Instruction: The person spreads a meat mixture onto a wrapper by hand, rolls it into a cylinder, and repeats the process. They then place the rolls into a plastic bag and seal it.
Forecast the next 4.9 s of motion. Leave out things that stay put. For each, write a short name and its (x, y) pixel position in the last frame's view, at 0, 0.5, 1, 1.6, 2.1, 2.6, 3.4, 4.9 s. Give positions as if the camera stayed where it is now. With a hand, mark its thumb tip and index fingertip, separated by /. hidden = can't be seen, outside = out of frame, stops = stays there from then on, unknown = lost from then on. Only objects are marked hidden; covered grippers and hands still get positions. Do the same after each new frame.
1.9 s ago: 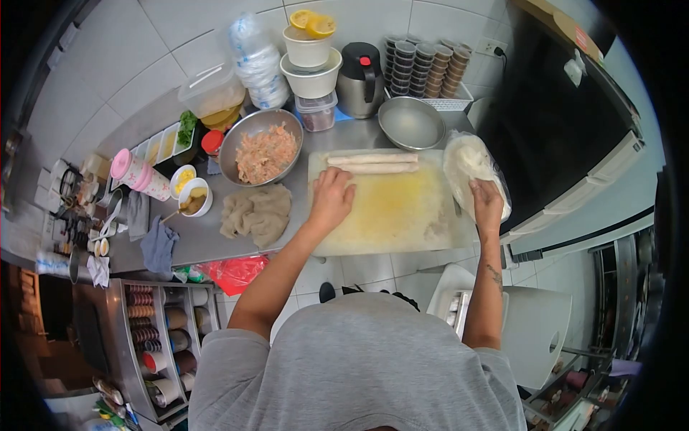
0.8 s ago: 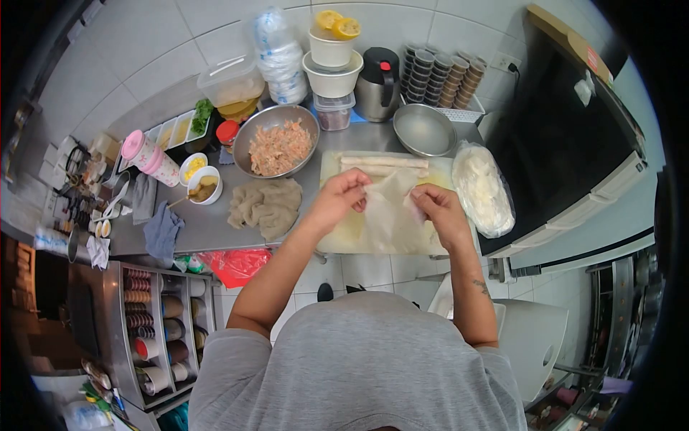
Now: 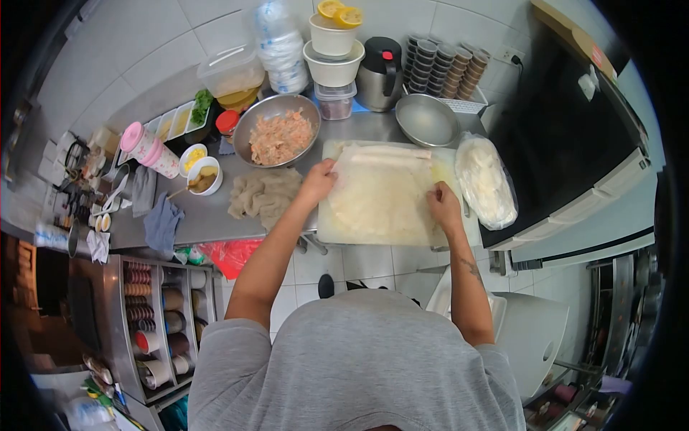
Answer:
thin round spring roll wrapper: (380, 197) (386, 216) (389, 212) stops
left hand: (336, 176)/(338, 168) (341, 200)/(339, 188) (426, 125)/(431, 124) (422, 116)/(421, 113) (339, 198)/(342, 191) (350, 187)/(357, 178) (416, 144)/(416, 145) (431, 190)/(432, 186)
right hand: (428, 192)/(433, 189) (440, 218)/(441, 210) (437, 209)/(438, 193) (440, 208)/(442, 193) (443, 207)/(442, 193) (442, 210)/(442, 196) (441, 208)/(442, 196) (439, 223)/(452, 201)

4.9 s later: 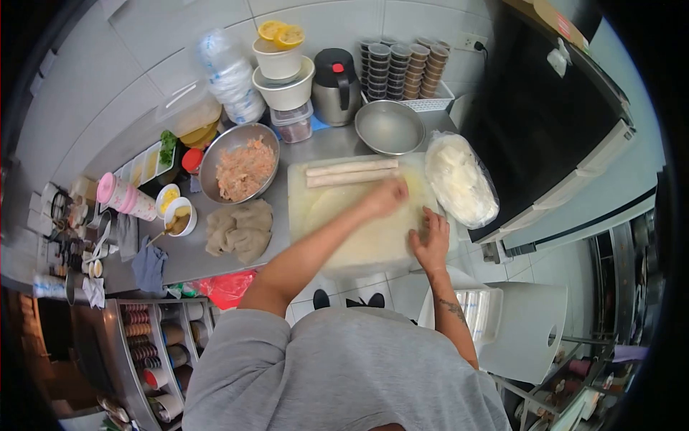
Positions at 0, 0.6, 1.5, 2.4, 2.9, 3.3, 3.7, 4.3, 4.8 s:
portion of pink meat filling: hidden hidden hidden hidden (236, 185) (335, 209) (360, 234) (362, 236) (351, 236)
left hand: (402, 200)/(402, 196) (362, 206)/(366, 199) (347, 201)/(332, 187) (249, 187)/(246, 181) (242, 177)/(250, 171) (326, 219)/(335, 207) (357, 241)/(358, 236) (356, 246)/(360, 229) (285, 168)/(270, 161)
right hand: (414, 233)/(425, 209) (413, 232)/(422, 210) (426, 227)/(434, 208) (256, 199)/(260, 191) (254, 189)/(258, 159) (383, 190)/(378, 182) (364, 245)/(363, 233) (365, 247)/(362, 225) (374, 246)/(369, 227)

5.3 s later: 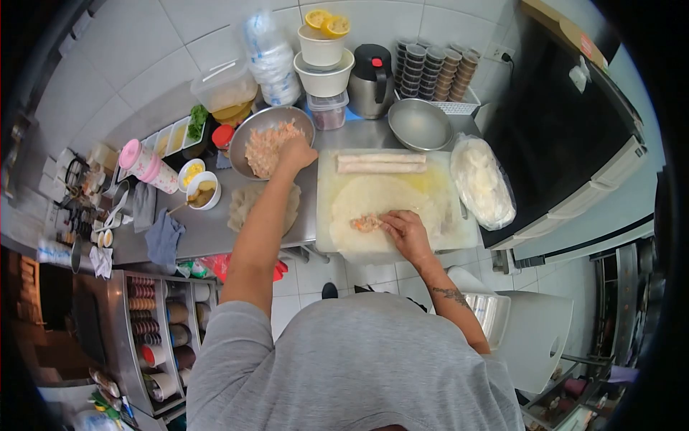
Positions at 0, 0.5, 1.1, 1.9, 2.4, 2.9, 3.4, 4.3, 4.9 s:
left hand: (312, 152)/(302, 151) (373, 208)/(377, 207) (371, 228)/(372, 219) (342, 198)/(333, 181) (301, 172)/(290, 164) (300, 172)/(293, 168) (324, 163)/(322, 162) (358, 225)/(360, 222) (363, 232)/(367, 220)
right hand: (385, 228)/(383, 216) (408, 222)/(405, 202) (389, 235)/(388, 225) (402, 236)/(399, 210) (401, 229)/(400, 219) (405, 232)/(400, 217) (407, 229)/(409, 206) (389, 231)/(386, 223) (382, 231)/(381, 221)

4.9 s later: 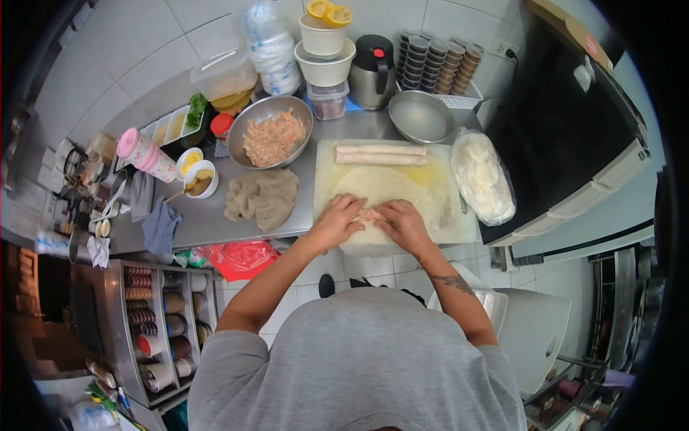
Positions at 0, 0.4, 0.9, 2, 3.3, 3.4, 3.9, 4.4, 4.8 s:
portion of pink meat filling: (371, 215) (384, 218) (391, 216) (379, 216) (375, 216) (370, 216) (364, 215) (376, 215) (381, 215)
left hand: (361, 223)/(365, 211) (369, 224)/(372, 210) (395, 220)/(397, 213) (352, 225)/(357, 209) (363, 220)/(363, 201) (356, 220)/(357, 202) (334, 218)/(340, 207) (343, 212)/(344, 208) (342, 213)/(344, 207)
right hand: (380, 223)/(379, 212) (399, 225)/(398, 211) (419, 223)/(416, 211) (408, 224)/(403, 208) (383, 219)/(384, 195) (374, 223)/(371, 201) (358, 227)/(356, 203) (411, 205)/(405, 187) (423, 227)/(421, 208)

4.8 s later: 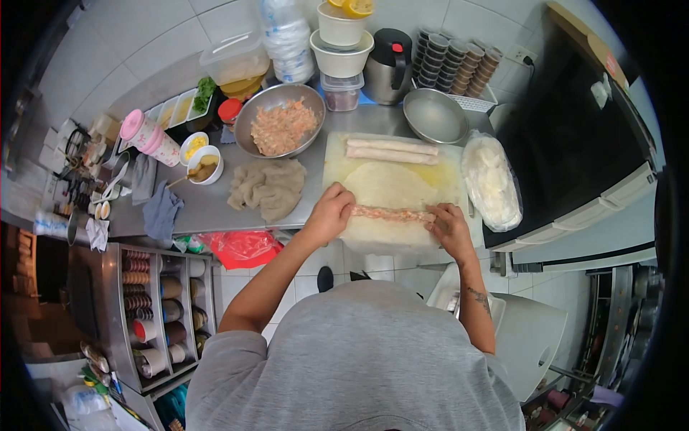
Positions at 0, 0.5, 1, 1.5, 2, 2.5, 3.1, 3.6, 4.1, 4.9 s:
left hand: (350, 209)/(352, 203) (347, 218)/(354, 197) (354, 248)/(366, 239) (363, 197)/(363, 193) (363, 194)/(364, 184) (372, 221)/(376, 204) (359, 220)/(362, 203) (370, 221)/(373, 208) (355, 219)/(358, 206) (359, 221)/(364, 209)
right hand: (430, 228)/(430, 209) (431, 223)/(433, 201) (435, 256)/(425, 235) (430, 207)/(429, 202) (397, 228)/(396, 206) (382, 222)/(383, 201) (399, 224)/(398, 199) (378, 223)/(379, 208) (402, 225)/(401, 203) (398, 227)/(398, 207)

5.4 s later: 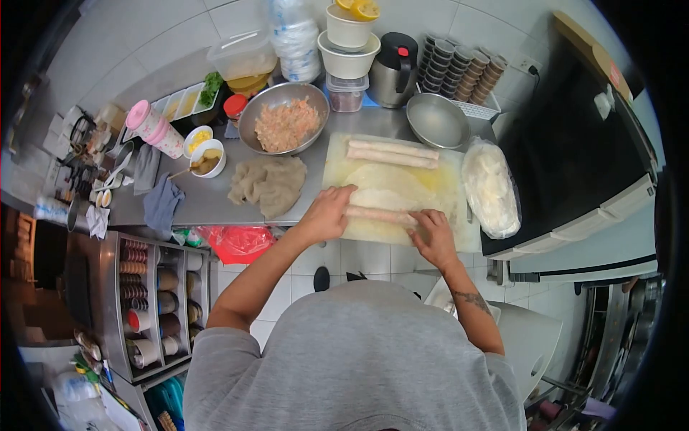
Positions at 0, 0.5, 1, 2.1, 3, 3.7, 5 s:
left hand: (339, 215)/(354, 189) (347, 217)/(359, 196) (374, 223)/(376, 211) (357, 216)/(372, 205) (364, 214)/(383, 200) (365, 202)/(382, 187) (360, 197)/(379, 183)
right hand: (413, 234)/(413, 213) (408, 228)/(407, 207) (387, 225)/(383, 207) (404, 217)/(400, 204) (403, 212)/(395, 195) (404, 207)/(395, 190) (412, 200)/(408, 186)

